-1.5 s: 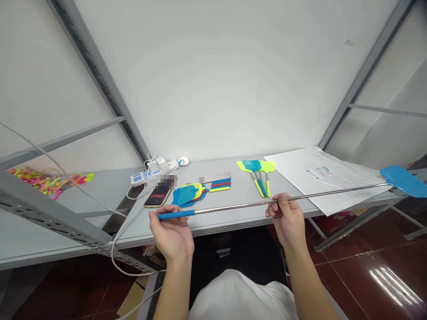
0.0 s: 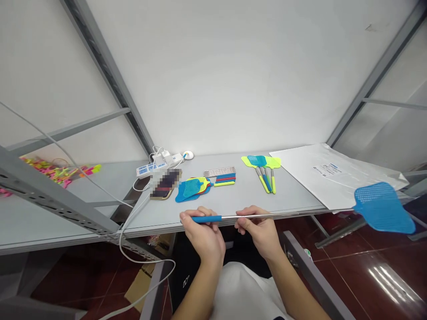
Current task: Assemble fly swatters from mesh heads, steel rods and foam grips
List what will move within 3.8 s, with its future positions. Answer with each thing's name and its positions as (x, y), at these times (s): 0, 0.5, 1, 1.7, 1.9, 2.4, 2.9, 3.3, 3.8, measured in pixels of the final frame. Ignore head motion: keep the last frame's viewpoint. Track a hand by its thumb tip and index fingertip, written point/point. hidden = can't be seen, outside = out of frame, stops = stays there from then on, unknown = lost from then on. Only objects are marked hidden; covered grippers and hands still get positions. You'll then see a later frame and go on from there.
blue telescopic fly swatter: (287, 213) (296, 220) (296, 228) (280, 222) (274, 227) (258, 229) (241, 209) (247, 208) (259, 211)
left hand: (181, 211)/(198, 217) (173, 211)/(193, 215) (173, 209)/(190, 215) (185, 213)/(202, 218) (176, 210)/(191, 215) (190, 214)/(208, 221) (177, 210)/(188, 215) (162, 210)/(169, 211) (205, 208)/(215, 210)
right hand: (241, 217)/(239, 215) (244, 222)/(244, 219) (242, 228)/(243, 220) (240, 226)/(242, 221) (241, 229)/(241, 220) (233, 233)/(237, 229) (271, 208)/(258, 203) (281, 197)/(265, 193) (273, 204)/(253, 199)

